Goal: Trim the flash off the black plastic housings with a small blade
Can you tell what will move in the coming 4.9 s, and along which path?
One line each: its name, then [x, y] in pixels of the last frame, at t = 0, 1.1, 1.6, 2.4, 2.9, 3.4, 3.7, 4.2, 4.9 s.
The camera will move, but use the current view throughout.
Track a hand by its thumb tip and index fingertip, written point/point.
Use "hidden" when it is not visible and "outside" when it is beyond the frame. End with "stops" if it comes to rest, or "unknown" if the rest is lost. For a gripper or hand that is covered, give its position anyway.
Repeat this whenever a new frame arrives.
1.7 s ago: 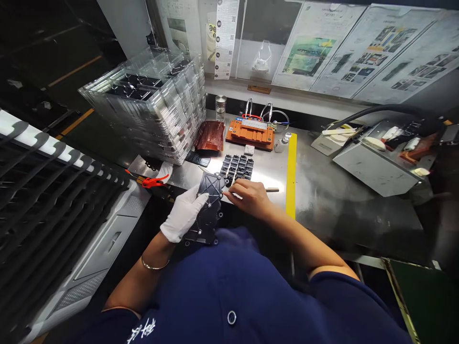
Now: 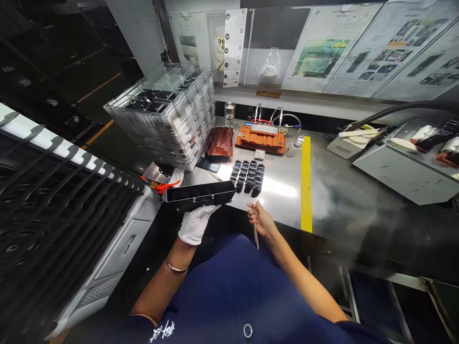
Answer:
black plastic housing: [199, 196] hidden hidden [210, 200] [191, 195] [189, 201] [190, 201] [159, 202] [181, 190]
small metal trimming blade: [255, 227] [235, 227] [239, 218] [260, 212] [236, 208] [233, 208] [231, 209] [249, 228] [234, 213]
right hand: [249, 200]/[247, 207] [227, 222]/[220, 224] [228, 215]/[226, 217] [234, 214]/[236, 199] [234, 206]/[231, 208] [230, 207]/[227, 211] [228, 209]/[226, 214] [242, 205]/[242, 211] [230, 214]/[224, 212]

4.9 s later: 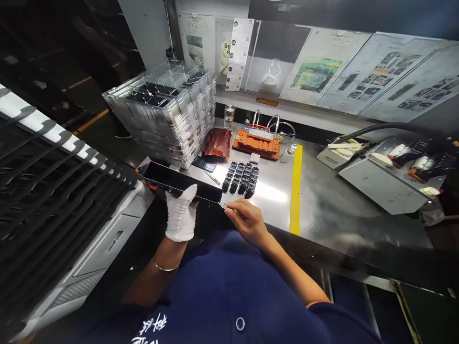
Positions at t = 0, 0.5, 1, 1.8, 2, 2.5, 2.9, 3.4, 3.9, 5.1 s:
black plastic housing: [181, 183] [187, 184] [205, 196] [216, 208] [219, 221] [205, 224] [208, 229] [206, 223] [204, 218] [213, 220]
small metal trimming blade: [230, 209] [236, 203] [234, 226] [243, 200] [258, 187] [271, 199] [264, 195] [254, 191] [251, 193] [246, 195]
left hand: [198, 184]/[179, 170] [201, 190]/[187, 176] [204, 182]/[206, 184] [226, 203]/[226, 190] [226, 216]/[228, 204] [211, 212]/[218, 218] [216, 218]/[220, 232] [213, 211]/[220, 223] [208, 203]/[227, 217] [222, 213]/[223, 211]
right hand: [227, 210]/[221, 208] [232, 200]/[228, 199] [229, 227]/[225, 223] [236, 197]/[233, 196] [250, 184]/[247, 184] [252, 206]/[248, 204] [248, 205]/[243, 203] [252, 190]/[246, 197] [250, 193]/[239, 189] [242, 191]/[236, 195]

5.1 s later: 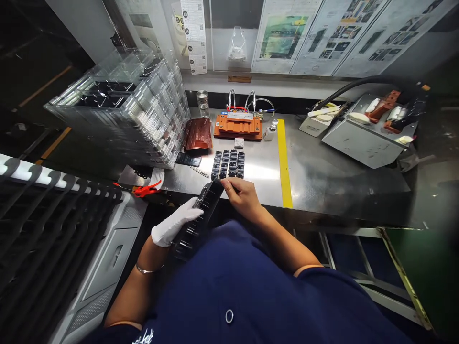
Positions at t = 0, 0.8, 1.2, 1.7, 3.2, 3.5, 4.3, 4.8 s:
black plastic housing: [199, 218] [196, 219] [202, 200] [205, 206] [204, 217] [205, 219] [201, 221] [200, 223]
small metal trimming blade: [228, 185] [225, 187] [238, 190] [246, 196] [251, 195] [234, 212] [232, 208] [237, 202]
left hand: [204, 209]/[209, 206] [205, 206]/[211, 202] [206, 212]/[189, 189] [206, 221]/[194, 194] [195, 221]/[198, 207] [195, 221]/[201, 211] [198, 223]/[199, 207] [199, 222]/[206, 209]
right hand: [222, 182]/[219, 187] [221, 185]/[218, 191] [221, 201]/[226, 193] [221, 214]/[236, 208] [227, 198]/[231, 203] [225, 214]/[244, 217] [223, 234]/[228, 214] [216, 235]/[231, 215]

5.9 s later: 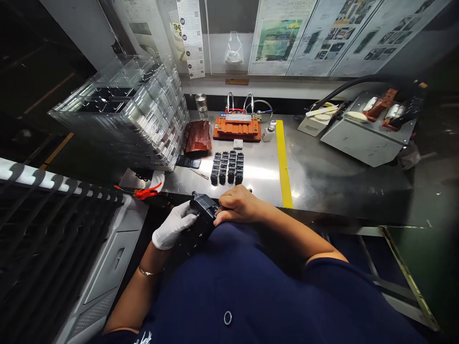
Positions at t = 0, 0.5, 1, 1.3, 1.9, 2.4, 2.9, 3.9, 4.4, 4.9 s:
black plastic housing: [200, 220] [202, 221] [200, 222] [201, 222] [199, 194] [192, 199] [198, 202] [198, 208] [192, 207] [192, 204]
small metal trimming blade: [234, 201] [233, 203] [233, 200] [234, 205] [236, 190] [230, 201] [227, 197] [226, 196] [232, 223] [232, 214]
left hand: [197, 214]/[206, 205] [198, 223]/[204, 208] [197, 216]/[206, 207] [198, 220]/[206, 208] [189, 197]/[171, 185] [190, 198]/[192, 189] [195, 201]/[199, 193] [196, 207]/[197, 198] [195, 214]/[191, 190] [197, 209]/[198, 192]
right hand: [214, 228]/[232, 213] [218, 237]/[233, 218] [212, 226]/[227, 212] [218, 232]/[235, 218] [221, 191]/[228, 197] [225, 185]/[217, 189] [221, 196]/[222, 198] [223, 193]/[224, 203] [221, 248]/[240, 225] [220, 237]/[234, 220]

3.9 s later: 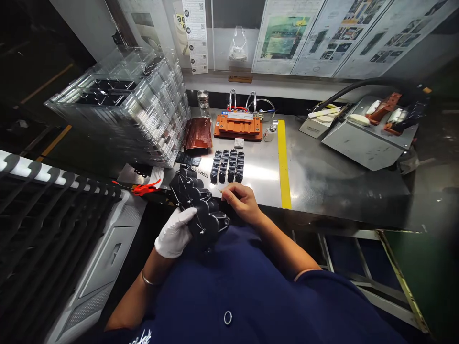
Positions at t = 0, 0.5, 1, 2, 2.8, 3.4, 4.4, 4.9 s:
black plastic housing: [199, 206] [193, 205] [192, 202] [196, 199] [199, 203] [191, 199] [196, 206] [193, 205]
small metal trimming blade: [227, 195] [232, 223] [232, 214] [234, 202] [246, 187] [234, 191] [239, 208] [233, 207]
left hand: [196, 205]/[198, 195] [196, 212]/[192, 187] [197, 207]/[198, 190] [198, 201]/[201, 195] unknown
right hand: [224, 192]/[225, 202] [221, 248]/[240, 225] [220, 236]/[235, 220] [222, 218]/[233, 208] [231, 199]/[229, 179] [221, 192]/[218, 194] [220, 242]/[229, 221] [215, 228]/[228, 212]

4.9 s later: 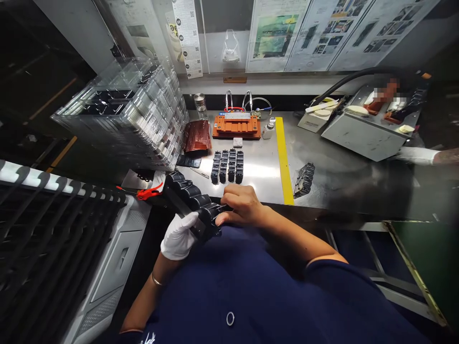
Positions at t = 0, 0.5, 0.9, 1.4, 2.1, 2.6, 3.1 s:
black plastic housing: [191, 204] [197, 208] [202, 211] [213, 214] [184, 197] [184, 201] [187, 199]
small metal trimming blade: [230, 204] [240, 187] [242, 185] [243, 199] [215, 193] [220, 193] [222, 195]
left hand: [199, 211]/[200, 195] [195, 206]/[197, 194] [198, 207]/[202, 197] [204, 208]/[212, 197] [182, 201]/[184, 183] [185, 201]/[187, 190] [186, 200]/[194, 182]
right hand: [213, 225]/[226, 210] [219, 194]/[224, 197] [221, 200]/[232, 201] [238, 217]/[248, 219] [209, 191]/[210, 203] [217, 189]/[214, 198] [216, 194]/[215, 201]

